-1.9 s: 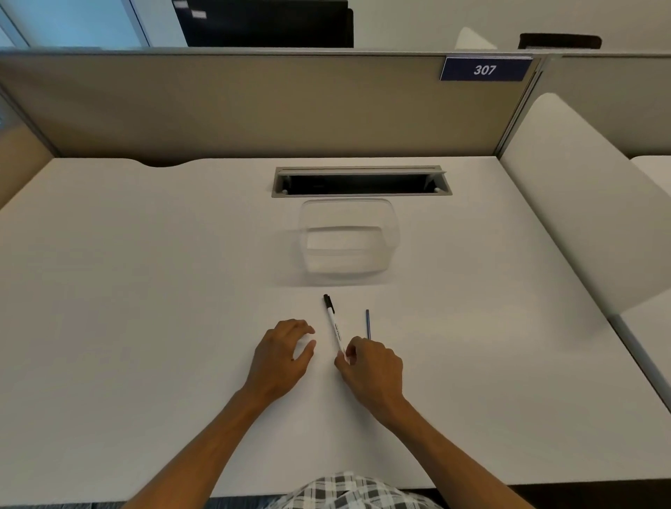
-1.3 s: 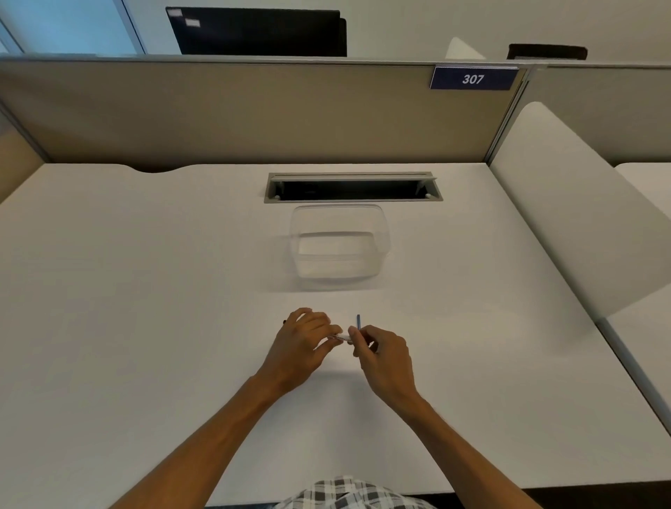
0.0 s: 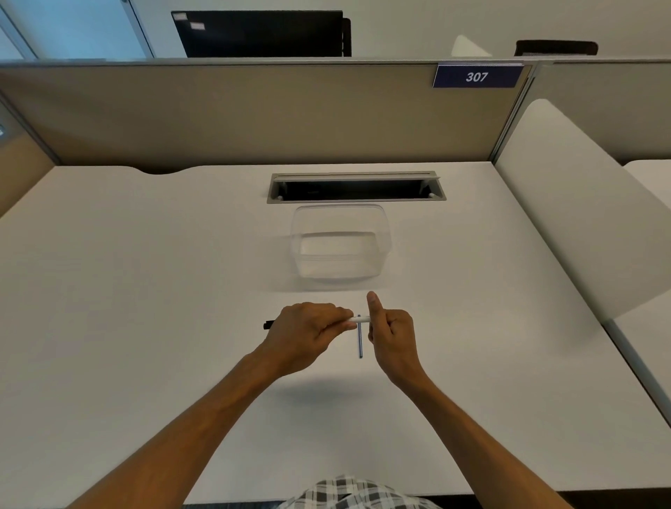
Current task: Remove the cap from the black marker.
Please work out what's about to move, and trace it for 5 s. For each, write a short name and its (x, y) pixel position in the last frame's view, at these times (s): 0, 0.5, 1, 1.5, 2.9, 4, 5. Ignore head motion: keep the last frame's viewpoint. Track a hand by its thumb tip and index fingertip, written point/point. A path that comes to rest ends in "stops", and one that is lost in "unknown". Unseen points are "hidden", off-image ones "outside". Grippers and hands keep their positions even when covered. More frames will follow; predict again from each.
white marker with black cap: (327, 320) (339, 315) (330, 309) (337, 307) (323, 301) (321, 297) (309, 296)
left hand: (354, 318)/(352, 320) (355, 311)/(356, 320) (356, 317)/(349, 306) (354, 303)/(354, 315) (349, 305)/(342, 296) (344, 300)/(340, 296) (336, 300)/(334, 298)
right hand: (371, 297)/(380, 342) (374, 284)/(374, 321) (371, 284)/(376, 327) (373, 274)/(378, 313) (369, 282)/(372, 316) (368, 284)/(367, 310) (365, 293)/(363, 298)

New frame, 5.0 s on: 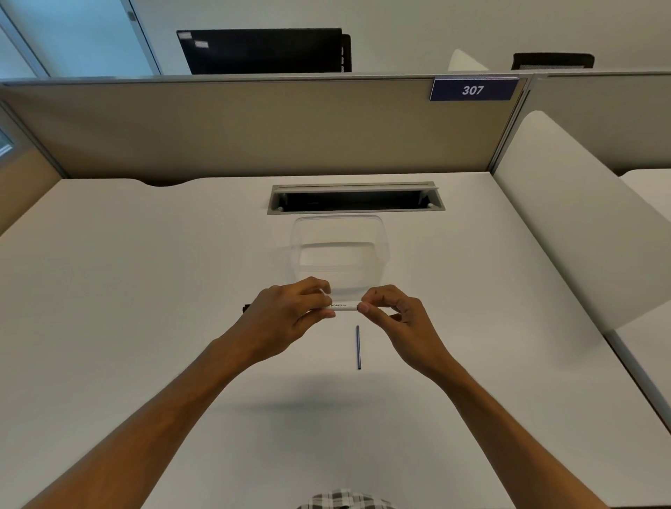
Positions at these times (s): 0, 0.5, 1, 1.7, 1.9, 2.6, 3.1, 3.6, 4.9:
white marker with black cap: (306, 307) (305, 310) (306, 313) (305, 313) (304, 313) (303, 316) (302, 315) (312, 321) (317, 317)
left hand: (332, 312)/(330, 310) (329, 316)/(326, 313) (330, 318)/(327, 317) (329, 316)/(326, 315) (328, 316)/(325, 316) (328, 319)/(325, 319) (326, 318)/(325, 317) (333, 328)/(331, 325) (336, 319)/(324, 322)
right hand: (361, 305)/(359, 310) (362, 305)/(359, 315) (362, 304)/(359, 318) (356, 311)/(360, 309) (361, 305)/(357, 319) (357, 315)/(359, 314) (358, 315)/(356, 318) (357, 303)/(367, 341) (358, 290)/(370, 336)

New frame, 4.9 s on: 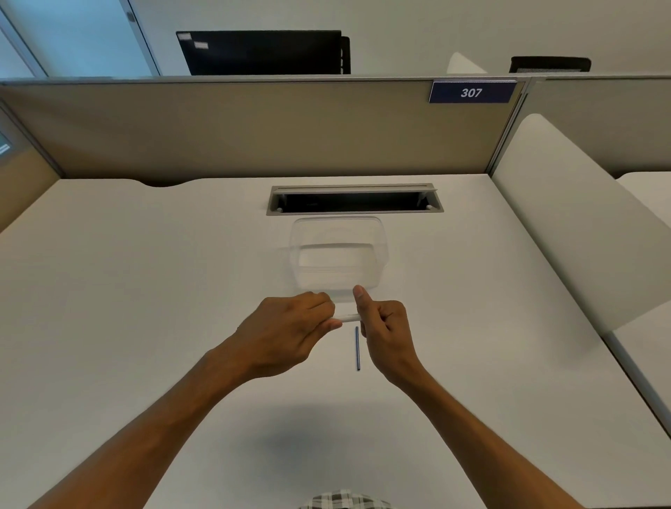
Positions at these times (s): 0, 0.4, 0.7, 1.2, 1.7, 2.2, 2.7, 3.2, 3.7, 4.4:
white marker with black cap: (317, 318) (313, 312) (302, 308) (296, 316) (296, 312) (290, 309) (289, 299) (286, 296) (287, 306) (286, 305)
left hand: (336, 320)/(324, 323) (338, 321)/(324, 315) (334, 317)/(333, 307) (332, 316)/(350, 296) (343, 320)/(352, 301) (342, 309)/(358, 296) (330, 303)/(326, 303) (325, 303)/(311, 301) (327, 313)/(308, 311) (325, 312)/(311, 313)
right hand: (358, 291)/(370, 336) (355, 285)/(367, 330) (351, 285)/(362, 330) (349, 285)/(351, 330) (347, 283)/(350, 333) (350, 278)/(357, 323) (352, 280)/(351, 301) (348, 301)/(352, 295) (353, 299)/(352, 314) (358, 302)/(356, 313)

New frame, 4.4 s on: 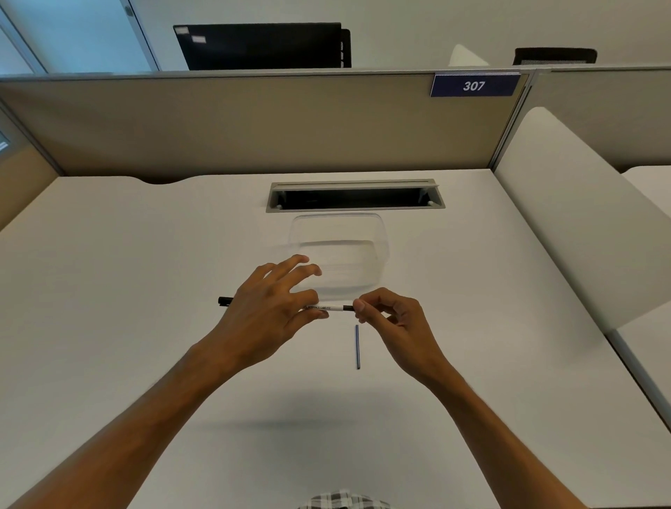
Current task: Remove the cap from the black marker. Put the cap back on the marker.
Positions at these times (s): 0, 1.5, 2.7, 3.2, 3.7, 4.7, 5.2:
white marker with black cap: (284, 305) (263, 307) (269, 315) (270, 319) (270, 323) (294, 312) (309, 306)
short black end plug: (351, 307) (348, 317) (323, 341) stops
left hand: (323, 312)/(309, 312) (299, 310)/(290, 309) (298, 317)/(289, 317) (299, 320)/(294, 324) (309, 328)/(304, 325) (282, 312)/(286, 277) (257, 343)/(246, 322)
right hand: (357, 302)/(355, 313) (360, 324)/(365, 321) (324, 352)/(337, 349) (334, 308)/(324, 317) (319, 321)/(312, 329) (295, 333)/(303, 330) (298, 331)/(300, 329)

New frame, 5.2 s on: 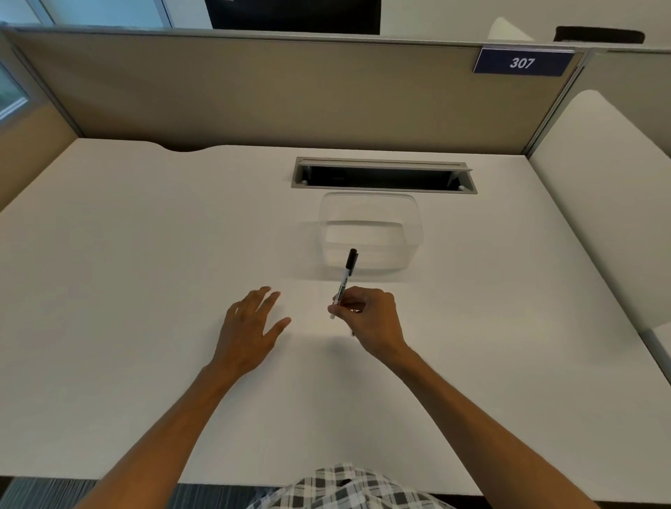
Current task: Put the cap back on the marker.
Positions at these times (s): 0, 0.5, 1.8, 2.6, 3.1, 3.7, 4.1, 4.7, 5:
white marker with black cap: (343, 285) (337, 308) (335, 310) (333, 313) (339, 294) (340, 304) (346, 277) (339, 265) (321, 286)
left hand: (288, 319)/(275, 297) (282, 330)/(271, 304) (283, 331)/(271, 304) (283, 329)/(271, 304) (284, 328)/(271, 304) (283, 329)/(271, 306) (283, 330)/(271, 306) (285, 327)/(275, 308) (295, 311)/(287, 283)
right hand: (331, 310)/(333, 308) (330, 325)/(333, 323) (329, 324)/(332, 322) (326, 327)/(332, 328) (326, 307)/(332, 308) (329, 318)/(335, 321) (331, 297)/(337, 299) (337, 296)/(340, 298) (331, 309)/(335, 309)

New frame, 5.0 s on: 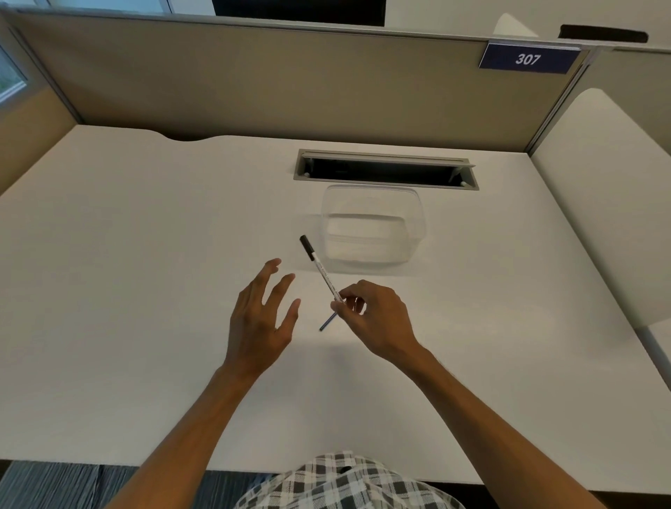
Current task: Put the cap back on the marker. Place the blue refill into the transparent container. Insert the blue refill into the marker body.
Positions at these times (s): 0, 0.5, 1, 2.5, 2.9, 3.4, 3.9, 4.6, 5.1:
white marker with black cap: (325, 276) (314, 303) (291, 311) (290, 300) (295, 309) (305, 315) (315, 314) (329, 308) (328, 309)
blue refill: (386, 310) (386, 310) (386, 310) (386, 310) (389, 320) (393, 315) (401, 304) (413, 304) (410, 304)
blue refill: (332, 318) (332, 318) (332, 317) (362, 226) stops
left hand: (298, 301)/(290, 272) (306, 309)/(309, 297) (287, 318)/(288, 309) (287, 302)/(288, 298) (293, 313)/(296, 307) (307, 318)/(310, 313) (317, 317)/(320, 309) (330, 310)/(332, 303) (333, 309)/(335, 302)
right hand: (335, 299)/(338, 300) (329, 296)/(327, 306) (338, 318)/(330, 311) (368, 266)/(367, 261) (383, 311)/(388, 306) (396, 321)/(394, 322) (401, 312)/(396, 311) (405, 307)/(401, 306) (404, 306)/(400, 305)

